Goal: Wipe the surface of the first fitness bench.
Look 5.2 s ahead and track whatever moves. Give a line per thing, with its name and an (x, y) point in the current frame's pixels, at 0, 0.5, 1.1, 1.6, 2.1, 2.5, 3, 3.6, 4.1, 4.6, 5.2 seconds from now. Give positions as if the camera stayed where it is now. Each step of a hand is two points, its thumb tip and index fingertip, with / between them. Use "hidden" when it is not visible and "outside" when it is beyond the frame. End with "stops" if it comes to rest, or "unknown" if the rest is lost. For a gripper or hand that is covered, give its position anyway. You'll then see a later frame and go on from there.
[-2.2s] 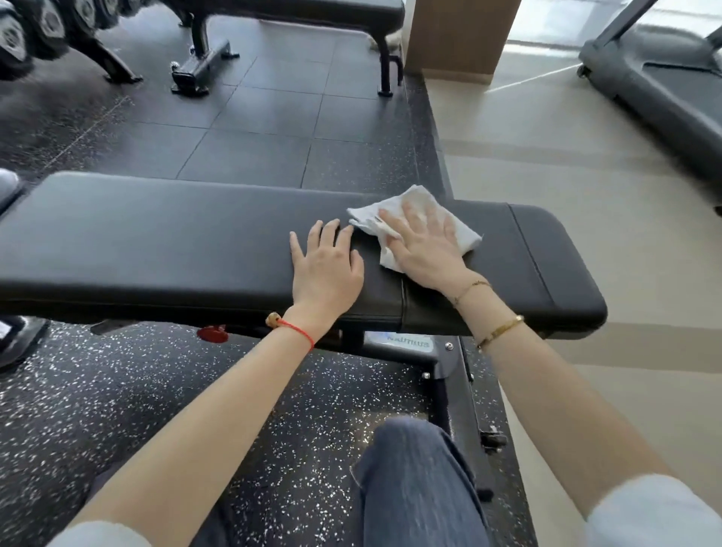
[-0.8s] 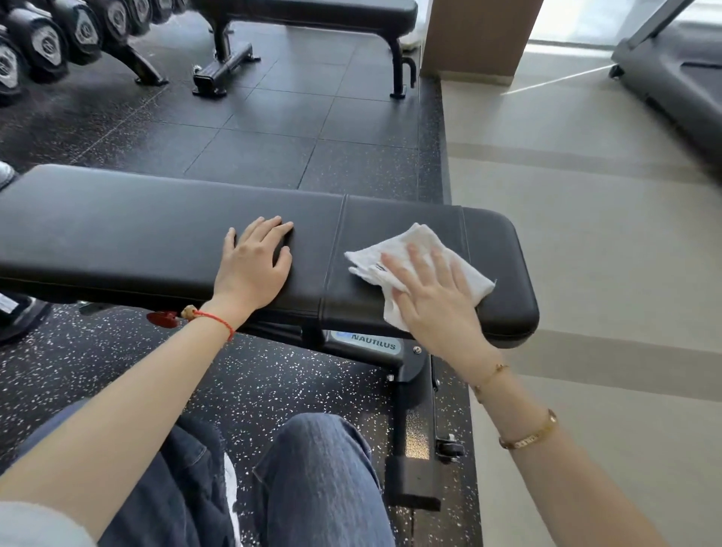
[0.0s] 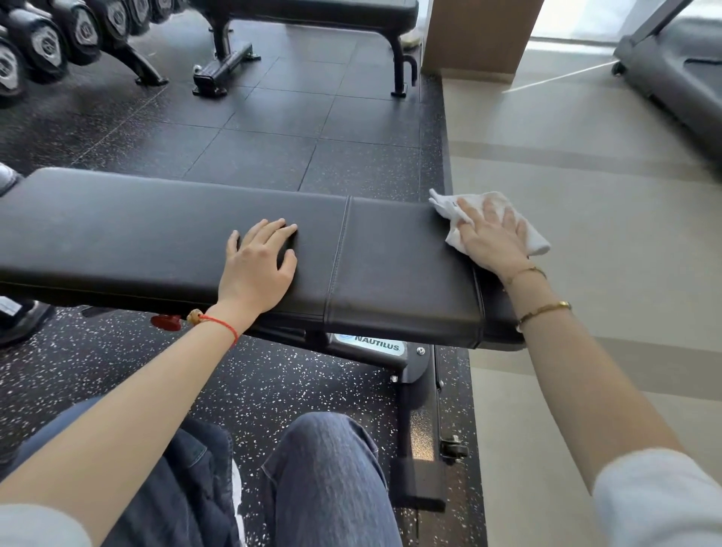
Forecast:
white cleaning cloth: (489, 223) (467, 259) (391, 251) (379, 225) (348, 231) (297, 234) (316, 247) (358, 263) (414, 255) (490, 239) (462, 222)
left hand: (288, 250)/(292, 225) (288, 251)/(292, 226) (271, 249)/(279, 225) (217, 242)/(217, 220) (217, 243)/(218, 220) (218, 242)/(218, 220) (217, 243)/(219, 221) (219, 246)/(226, 228) (307, 248)/(312, 227) (311, 254)/(311, 234) (310, 254)/(311, 233)
right hand: (466, 224)/(461, 203) (442, 266)/(432, 234) (361, 256)/(362, 227) (354, 228)/(355, 203) (333, 241)/(324, 212) (282, 248)/(269, 218) (295, 261)/(286, 228) (335, 274)/(328, 240) (389, 263)/(386, 230) (462, 238)/(463, 215) (434, 221)/(436, 202)

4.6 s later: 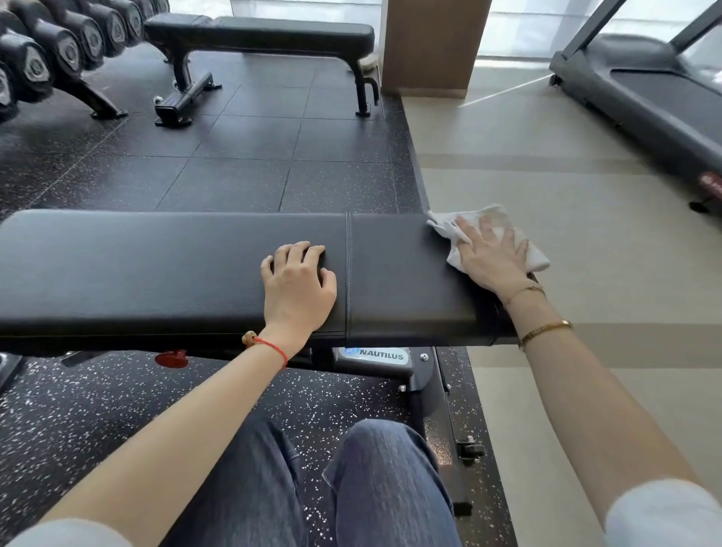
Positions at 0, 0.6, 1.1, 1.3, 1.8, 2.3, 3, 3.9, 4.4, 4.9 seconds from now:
white cleaning cloth: (487, 240) (459, 227) (458, 280) (418, 245) (305, 256) (265, 263) (269, 251) (207, 231) (234, 266) (285, 283)
left hand: (321, 271)/(318, 252) (321, 271)/(318, 251) (316, 271)/(318, 252) (270, 273)/(274, 252) (140, 272)/(141, 247) stops
right hand: (462, 242)/(459, 220) (434, 229)/(432, 210) (437, 289)/(425, 258) (391, 251)/(388, 227) (290, 269)/(276, 242) (252, 278)/(235, 247) (256, 263)/(240, 238) (189, 246)/(172, 222) (210, 285)/(197, 253) (265, 299)/(253, 266)

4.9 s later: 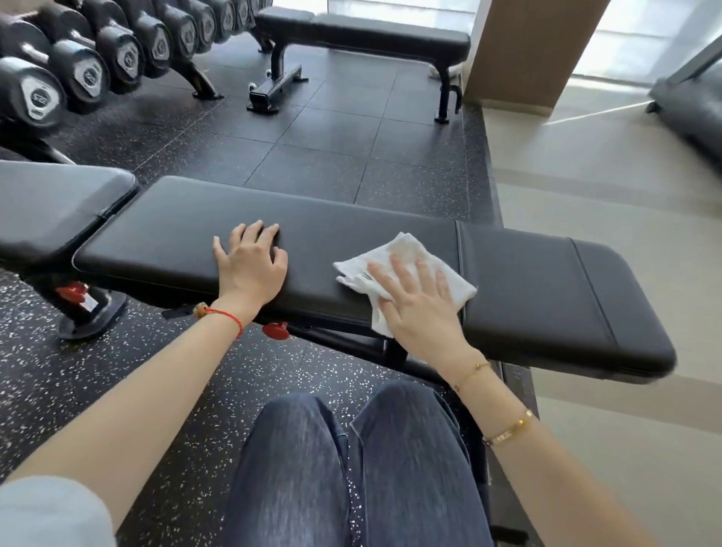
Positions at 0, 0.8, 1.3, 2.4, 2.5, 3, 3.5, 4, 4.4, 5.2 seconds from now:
white cleaning cloth: (404, 282) (475, 250) (495, 293) (574, 254) (564, 257) (583, 251) (597, 293) (499, 280) (391, 230) (319, 234)
left hand: (274, 248)/(273, 226) (376, 268)/(376, 246) (375, 269)/(376, 249) (441, 277)/(443, 256) (441, 278)/(443, 257) (440, 277)/(442, 256) (440, 278)/(443, 257) (390, 267)/(391, 244) (266, 253)/(261, 233) (247, 243)/(243, 224)
right hand: (384, 294)/(375, 260) (457, 257)/(450, 231) (480, 303)/(469, 269) (545, 251)/(547, 232) (535, 259)/(531, 235) (553, 244)/(551, 229) (576, 297)/(567, 266) (474, 289)/(467, 256) (367, 240)/(361, 219) (305, 249)/(292, 223)

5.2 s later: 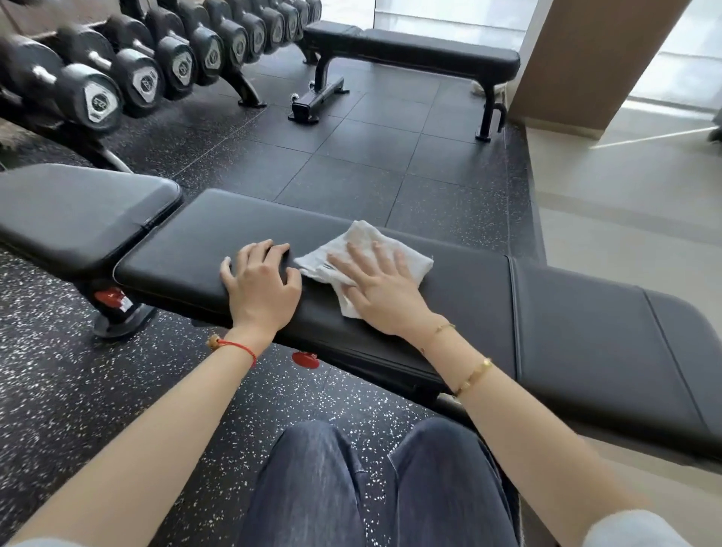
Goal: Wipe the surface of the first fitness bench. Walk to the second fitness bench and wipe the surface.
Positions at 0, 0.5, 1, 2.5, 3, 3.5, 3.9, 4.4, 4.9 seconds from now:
white cleaning cloth: (363, 265) (354, 247) (413, 265) (464, 316) (468, 311) (675, 224) hidden hidden hidden
left hand: (288, 268)/(284, 248) (288, 267)/(284, 248) (288, 269)/(286, 249) (384, 295)/(384, 274) (381, 298)/(381, 277) (442, 180)/(437, 173) unknown
right hand: (347, 280)/(335, 251) (335, 262)/(324, 233) (388, 278)/(381, 246) (482, 310)/(502, 294) (491, 295)/(510, 301) (697, 185)/(681, 181) unknown

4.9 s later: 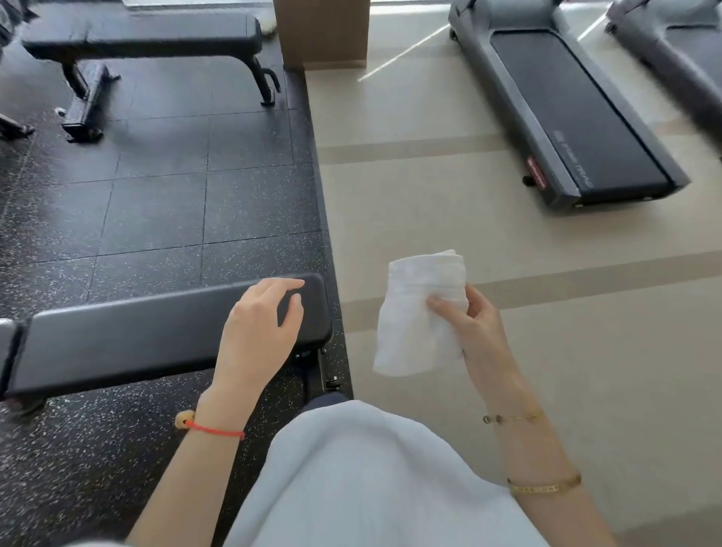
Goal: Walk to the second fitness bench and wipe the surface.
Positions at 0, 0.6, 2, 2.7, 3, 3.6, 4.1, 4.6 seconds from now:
white cleaning cloth: (421, 312) (432, 171) outside outside outside outside (233, 21) (243, 17)
left hand: (294, 297)/(301, 285) (345, 168)/(347, 165) outside outside outside outside (211, 20)/(211, 17) (207, 23)/(206, 21)
right hand: (431, 302)/(429, 285) (438, 160)/(436, 150) outside outside outside outside (235, 13)/(235, 0) (232, 17)/(232, 13)

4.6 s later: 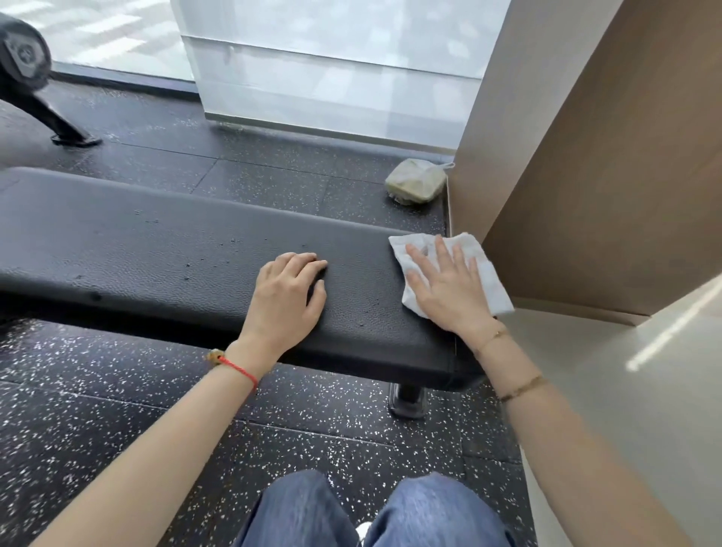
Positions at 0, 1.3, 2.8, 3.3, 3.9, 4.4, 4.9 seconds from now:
white cleaning cloth: (449, 275) (400, 303) (423, 278) (368, 250) (311, 280) (305, 282) (303, 285)
left hand: (318, 283)/(319, 265) (310, 288)/(317, 268) (310, 287)/(321, 264) (301, 281)/(312, 265) (199, 268)/(206, 249) (198, 280)/(199, 257) (199, 281)/(200, 258)
right hand: (411, 271)/(411, 247) (367, 306)/(368, 270) (393, 283)/(384, 253) (335, 257)/(327, 230) (284, 297)/(269, 267) (276, 302)/(263, 269) (274, 303)/(261, 269)

